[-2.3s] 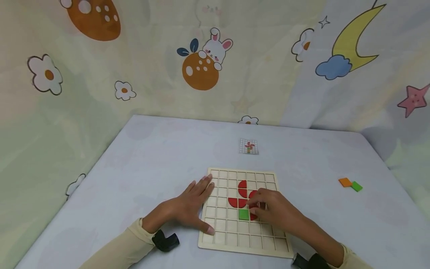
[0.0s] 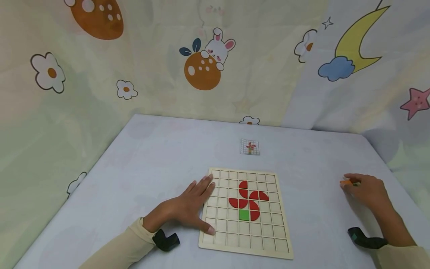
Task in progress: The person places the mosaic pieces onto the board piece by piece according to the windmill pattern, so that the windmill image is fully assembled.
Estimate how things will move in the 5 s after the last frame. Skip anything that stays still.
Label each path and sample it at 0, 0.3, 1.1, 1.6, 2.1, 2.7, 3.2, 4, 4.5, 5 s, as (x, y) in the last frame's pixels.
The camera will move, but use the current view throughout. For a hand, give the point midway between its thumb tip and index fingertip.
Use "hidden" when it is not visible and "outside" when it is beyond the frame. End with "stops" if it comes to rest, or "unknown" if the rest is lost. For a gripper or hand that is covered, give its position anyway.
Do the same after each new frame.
orange square tile: (346, 183) (342, 180) (308, 179) (280, 191) (261, 204) (244, 223) (243, 227) stops
right hand: (349, 182) (347, 176) (313, 176) (283, 189) (262, 202) (244, 223) (242, 226) (271, 189) (296, 181) (331, 177)

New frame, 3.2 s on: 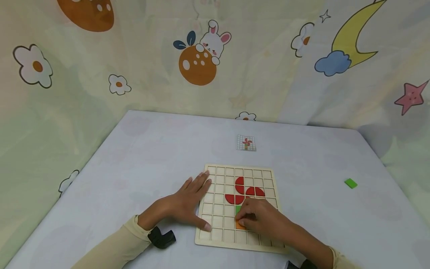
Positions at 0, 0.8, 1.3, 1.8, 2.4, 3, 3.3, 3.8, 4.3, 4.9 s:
green square tile: (351, 183) (351, 183) (351, 183) hidden hidden (351, 183) (352, 182) (339, 182) (314, 186) (286, 198)
right hand: (238, 223) (267, 185) (292, 177) (327, 173) (354, 175) (358, 182) (358, 185) (344, 181) (318, 183) (287, 195)

